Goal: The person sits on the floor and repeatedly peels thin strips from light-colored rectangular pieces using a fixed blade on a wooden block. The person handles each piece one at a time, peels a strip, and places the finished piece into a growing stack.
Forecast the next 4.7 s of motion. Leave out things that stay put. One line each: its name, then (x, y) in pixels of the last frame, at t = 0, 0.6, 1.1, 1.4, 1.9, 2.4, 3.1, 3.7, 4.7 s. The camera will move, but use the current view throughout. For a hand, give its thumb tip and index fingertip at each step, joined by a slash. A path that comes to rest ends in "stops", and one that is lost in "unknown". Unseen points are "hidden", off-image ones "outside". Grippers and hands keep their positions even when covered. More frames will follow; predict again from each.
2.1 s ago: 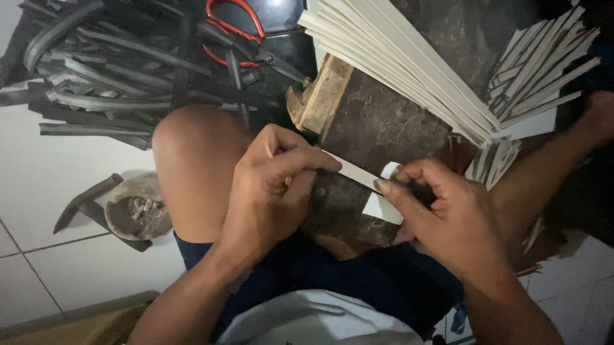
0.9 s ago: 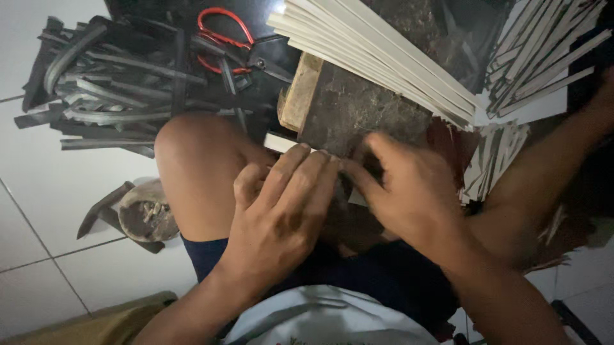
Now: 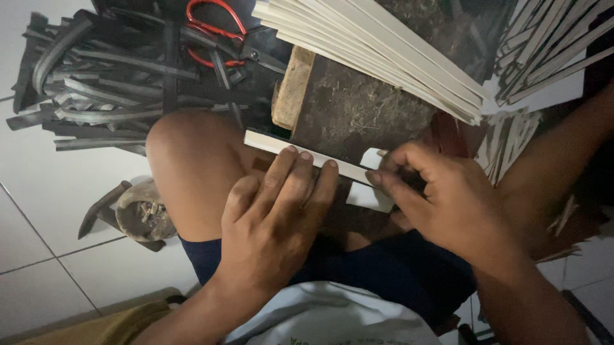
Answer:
cream strip with black backing: (320, 160) (293, 150) (306, 153) (302, 154) (300, 153) (281, 150) (285, 155) (285, 154) (376, 150)
left hand: (311, 203)/(330, 166) (327, 212)/(340, 168) (324, 209)/(336, 167) (331, 206)/(351, 169) (332, 210)/(349, 171) (331, 214)/(344, 170) (346, 213)/(372, 180) (355, 218)/(379, 180) (384, 208)/(384, 211)
right hand: (379, 179)/(384, 174) (360, 171)/(371, 163) (393, 185)/(397, 176) (391, 182)/(396, 178) (392, 185)/(397, 174) (384, 188)/(387, 172) (392, 185)/(400, 180) (408, 209)/(389, 191) (398, 257)/(395, 254)

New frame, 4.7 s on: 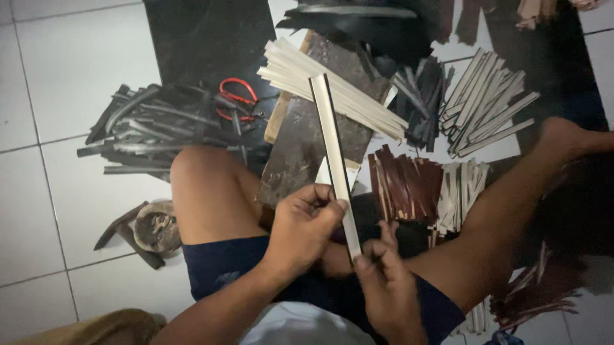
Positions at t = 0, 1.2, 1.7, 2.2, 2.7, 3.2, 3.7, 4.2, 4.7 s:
black strip: hidden hidden outside (325, 29) (320, 158) (321, 154) (315, 176) (311, 172) (307, 169)
cream strip: hidden hidden hidden hidden hidden hidden (337, 123) (361, 170) (311, 170)
left hand: (341, 204)/(342, 208) (277, 172)/(284, 167) (287, 171)/(292, 161) (284, 161)/(285, 149) (285, 158)/(277, 134) (281, 136)/(275, 125) (291, 160)/(281, 147) (284, 166)/(285, 155) (285, 167)/(286, 157)
right hand: (361, 258)/(359, 257) (477, 144)/(491, 153) (391, 25)/outside (364, 51)/(367, 38) (363, 181)/(372, 171) (334, 78)/(341, 70) (362, 137)/(360, 125) (358, 190)/(353, 176) (320, 174)/(322, 174)

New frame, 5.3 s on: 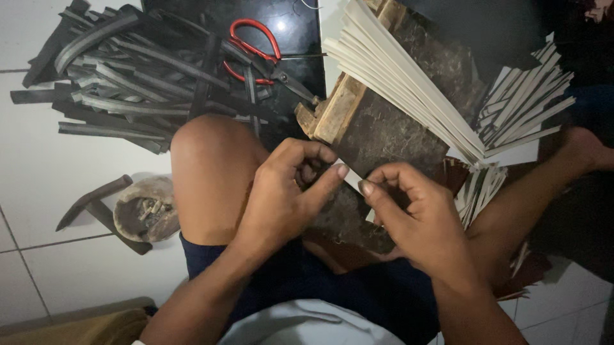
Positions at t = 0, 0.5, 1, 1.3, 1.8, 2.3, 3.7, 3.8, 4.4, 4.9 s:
black strip: (357, 184) (363, 194) (367, 194) (364, 188) (361, 188) (357, 188) (347, 178) (346, 178) (343, 178) (331, 160)
cream strip: (354, 180) (362, 192) (361, 194) (361, 193) (337, 171) (352, 186) (340, 180) (340, 179) (336, 180) (323, 162)
left hand: (341, 172)/(330, 160) (336, 175)/(347, 168) (333, 189)/(350, 181) (339, 225)/(358, 191) (335, 212)/(351, 182) (333, 215)/(345, 180) (339, 225)/(360, 195) (336, 227)/(361, 193) (339, 229)/(372, 199) (336, 222)/(359, 188)
right hand: (366, 190)/(365, 185) (377, 204)/(380, 195) (377, 209)/(383, 202) (375, 207)/(385, 201) (355, 188)/(372, 184) (384, 210)/(384, 205) (393, 221)/(396, 213) (396, 221)/(398, 216) (396, 222)/(400, 217) (378, 209)/(387, 200)

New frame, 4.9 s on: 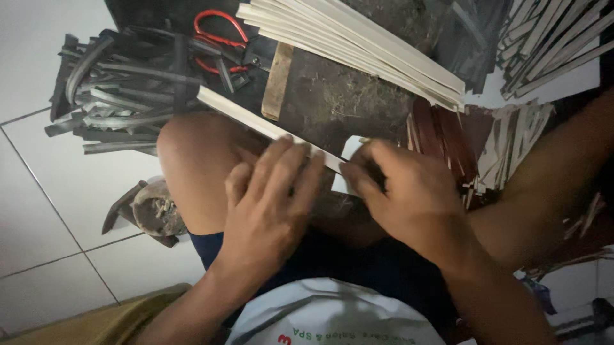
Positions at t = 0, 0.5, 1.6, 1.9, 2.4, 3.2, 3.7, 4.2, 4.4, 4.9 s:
black strip: (278, 127) (281, 137) (282, 136) (286, 137) (285, 138) (319, 157) (373, 180) (469, 101) outside hidden
cream strip: (275, 131) (281, 135) (280, 138) (283, 141) (283, 142) (319, 155) (368, 182) (471, 98) outside hidden
left hand: (302, 191)/(317, 152) (309, 193)/(325, 158) (332, 209)/(369, 182) (334, 213)/(357, 178) (339, 215)/(365, 180) (379, 227)/(381, 223) (357, 161)/(358, 176) (442, 158)/(438, 81) (391, 173)/(398, 142) (282, 152)/(286, 133)
right hand: (347, 171)/(358, 160) (375, 186)/(380, 177) (373, 183)/(378, 177) (388, 193)/(384, 183) (385, 187)/(392, 178) (389, 239)/(387, 238) (415, 274)/(403, 270) (508, 236)/(512, 227) outside outside

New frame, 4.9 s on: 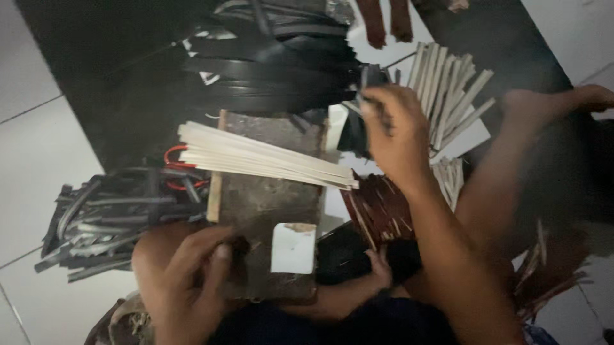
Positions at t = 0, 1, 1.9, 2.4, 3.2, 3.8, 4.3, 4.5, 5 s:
black strip: hidden (260, 240) (259, 258) (237, 255) (253, 255) (254, 259) (249, 250) (246, 251) (223, 235)
cream strip: hidden hidden (277, 248) (254, 248) (253, 252) (254, 255) (249, 253) (246, 254) (221, 238)
left hand: (222, 250)/(225, 234) (216, 234)/(207, 215) (216, 247)/(221, 230) (213, 249)/(217, 230) (222, 244)/(220, 233) (229, 261)/(235, 252) (249, 293)/(248, 257) (247, 288)/(250, 257) (227, 275)/(226, 244)
right hand: (363, 103)/(366, 88) (289, 214)/(291, 199) (305, 255)/(301, 234) (294, 255)/(294, 251) (281, 259)/(286, 251) (279, 265)/(277, 250) (282, 267)/(279, 245) (276, 267)/(274, 246) (261, 247)/(260, 229)

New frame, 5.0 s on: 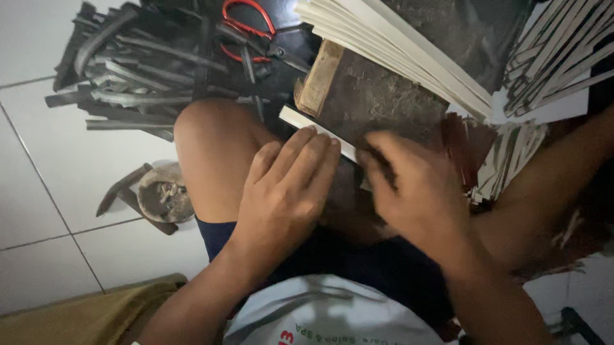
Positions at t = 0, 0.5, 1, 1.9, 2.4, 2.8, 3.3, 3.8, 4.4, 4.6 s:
black strip: (324, 129) (335, 140) (329, 140) (335, 141) (330, 139) (308, 121) (313, 136) (314, 130) (311, 129) (321, 130)
cream strip: (321, 132) (333, 144) (327, 143) (333, 145) (328, 141) (306, 125) (313, 134) (312, 132) (309, 131) (318, 132)
left hand: (323, 176)/(332, 140) (324, 182)/(344, 147) (349, 201)/(361, 162) (343, 190)/(359, 153) (344, 193)/(370, 161) (336, 187)/(356, 156) (342, 192)/(365, 163) (354, 198)/(388, 174) (356, 200)/(389, 176) (351, 214)/(383, 184)
right hand: (362, 157)/(365, 136) (382, 175)/(385, 167) (382, 179)/(388, 167) (399, 186)/(406, 182) (397, 177)/(403, 174) (384, 179)/(389, 171) (400, 188)/(406, 186) (401, 191)/(411, 192) (393, 187)/(401, 189) (399, 190)/(403, 186)

